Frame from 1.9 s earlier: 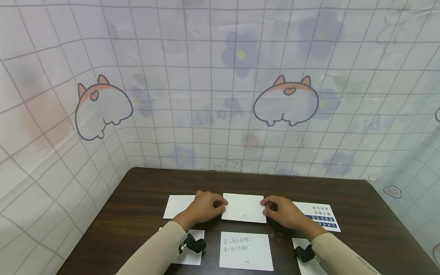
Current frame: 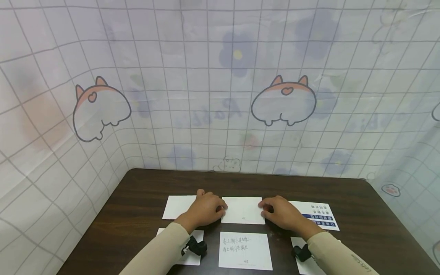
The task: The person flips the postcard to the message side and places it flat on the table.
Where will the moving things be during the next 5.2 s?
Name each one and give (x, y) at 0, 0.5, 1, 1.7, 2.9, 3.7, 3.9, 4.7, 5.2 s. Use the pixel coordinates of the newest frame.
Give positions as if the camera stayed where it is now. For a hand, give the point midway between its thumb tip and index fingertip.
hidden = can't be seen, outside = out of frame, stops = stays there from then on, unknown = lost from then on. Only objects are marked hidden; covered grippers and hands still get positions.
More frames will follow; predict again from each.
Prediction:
left hand: (226, 207) (227, 205) (237, 205) (255, 209) (274, 215) (277, 215) (278, 215) (281, 208) (282, 209)
right hand: (258, 207) (262, 205) (272, 205) (286, 204) (308, 208) (323, 209) (323, 209) (319, 209) (318, 209)

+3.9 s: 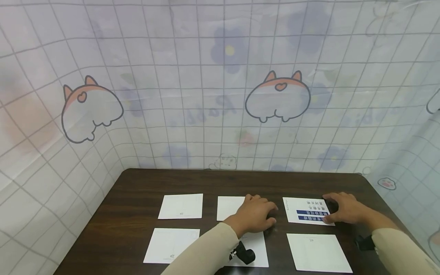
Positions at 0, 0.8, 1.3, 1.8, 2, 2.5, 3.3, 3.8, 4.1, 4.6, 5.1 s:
white postcard with blue stripes and text: (307, 211) (307, 211) (303, 209) (305, 209) (305, 209) (305, 208) (304, 204) (305, 201) (304, 201) (303, 203) (303, 207)
left hand: (274, 212) (277, 205) (279, 206) (279, 202) (280, 201) (280, 201) (280, 198) (280, 199) (279, 200) (281, 202) (283, 206)

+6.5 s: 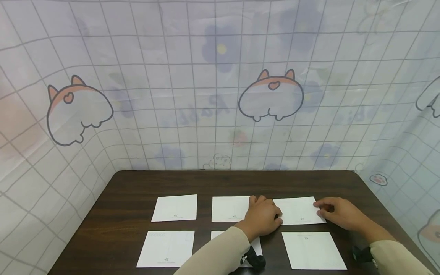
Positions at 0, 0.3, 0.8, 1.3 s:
left hand: (279, 215) (279, 214) (277, 209) (257, 199)
right hand: (310, 207) (311, 209) (311, 203) (309, 196)

